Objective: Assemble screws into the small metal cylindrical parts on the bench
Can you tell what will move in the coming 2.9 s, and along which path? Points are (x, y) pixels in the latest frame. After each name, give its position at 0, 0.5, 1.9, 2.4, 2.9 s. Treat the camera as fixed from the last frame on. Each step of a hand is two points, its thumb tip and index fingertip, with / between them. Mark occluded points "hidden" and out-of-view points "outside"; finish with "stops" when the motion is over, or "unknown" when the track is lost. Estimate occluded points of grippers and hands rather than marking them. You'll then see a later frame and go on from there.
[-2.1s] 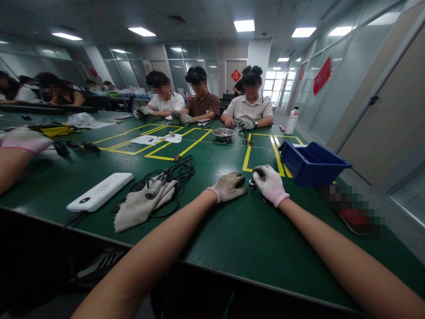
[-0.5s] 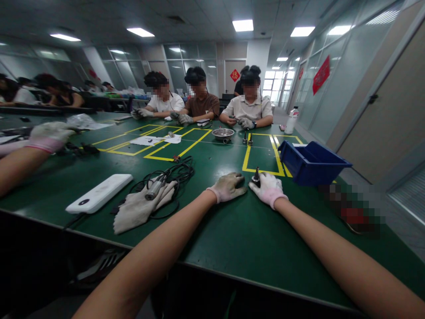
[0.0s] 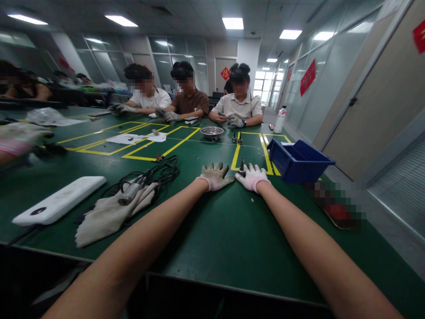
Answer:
small metal cylindrical part with dark shaft: (242, 169) hidden (239, 153) (240, 146) (239, 138)
left hand: (233, 179)/(229, 166) (229, 167)/(225, 158) (230, 160)/(225, 153) (238, 175)/(234, 164) (240, 172)/(235, 162)

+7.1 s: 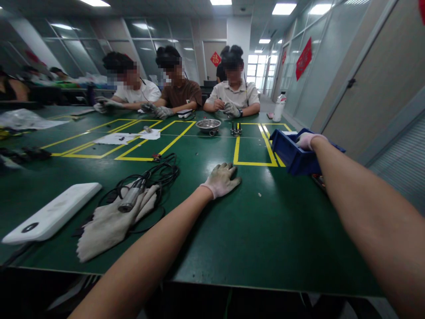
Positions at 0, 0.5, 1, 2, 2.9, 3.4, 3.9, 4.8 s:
left hand: (242, 179)/(239, 169) (241, 176)/(240, 167) (235, 165)/(233, 171) (251, 178)/(245, 185) (248, 181)/(248, 182) (248, 183)/(248, 183) (239, 173)/(236, 169) (236, 175)/(232, 171)
right hand: (290, 146)/(295, 144) (288, 124)/(292, 123) (239, 186)/(241, 182) (239, 188)/(249, 186) (241, 186)/(252, 184) (240, 189)/(254, 191) (240, 188)/(256, 192) (240, 189)/(248, 185)

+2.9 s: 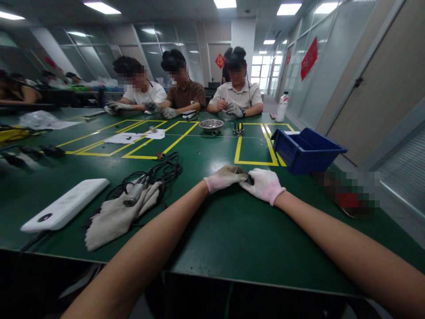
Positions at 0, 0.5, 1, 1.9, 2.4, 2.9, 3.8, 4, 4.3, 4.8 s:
left hand: (248, 178)/(248, 180) (248, 181)/(248, 181) (239, 171)/(237, 167) (236, 173)/(232, 170) (236, 172)/(231, 171) (239, 171)/(239, 168) (243, 181)/(244, 169) (243, 181)/(243, 166) (243, 181)/(241, 165) (247, 172)/(251, 174)
right hand: (240, 183)/(252, 182) (240, 186)/(254, 189) (240, 185)/(256, 190) (239, 186)/(247, 183) (242, 185)/(237, 171) (244, 181)/(243, 168) (248, 178)/(247, 172) (249, 178)/(247, 167) (250, 178)/(246, 166) (247, 177)/(242, 160)

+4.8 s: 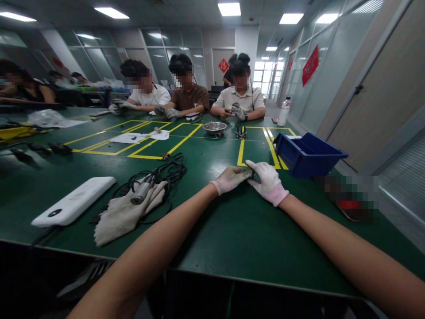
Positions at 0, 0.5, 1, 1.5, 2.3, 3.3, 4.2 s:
left hand: (251, 174)/(254, 176) (249, 174)/(249, 166) (249, 179)/(249, 167) (248, 178)/(252, 168) (246, 173)/(248, 169) (247, 174)/(247, 170) (248, 175)/(252, 168)
right hand: (251, 179)/(247, 162) (250, 181)/(250, 168) (250, 182)/(247, 169) (250, 180)/(250, 172) (251, 178)/(250, 169) (253, 175)/(251, 172) (254, 173)/(254, 172)

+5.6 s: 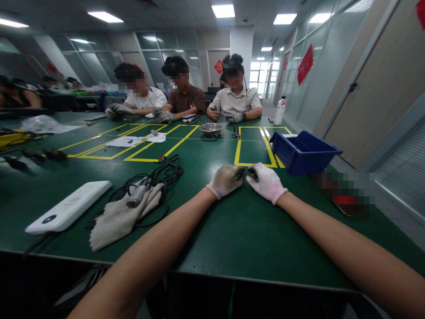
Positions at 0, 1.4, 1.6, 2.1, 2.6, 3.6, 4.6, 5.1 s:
left hand: (243, 177)/(246, 171) (242, 179)/(243, 175) (243, 179)/(244, 176) (243, 180)/(243, 177) (245, 177)/(242, 176) (243, 181)/(252, 176) (250, 174)/(253, 180) (236, 173)/(231, 171)
right hand: (249, 177)/(250, 171) (247, 181)/(247, 176) (247, 181)/(248, 176) (247, 182)/(246, 176) (248, 176)/(247, 171) (247, 181)/(246, 169) (244, 183)/(254, 182) (246, 182)/(257, 188)

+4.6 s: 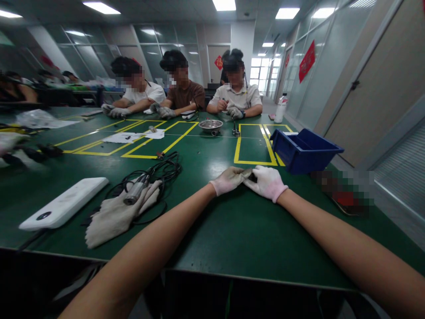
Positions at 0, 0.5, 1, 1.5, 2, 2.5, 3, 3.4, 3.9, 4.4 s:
left hand: (250, 171)/(253, 178) (235, 171)/(230, 169) stops
right hand: (244, 180)/(254, 180) (245, 180)/(257, 186) (244, 182)/(257, 186) (243, 184)/(257, 189) (242, 186)/(257, 191) (241, 187)/(257, 191) (242, 186)/(255, 189) (248, 179)/(245, 168) stops

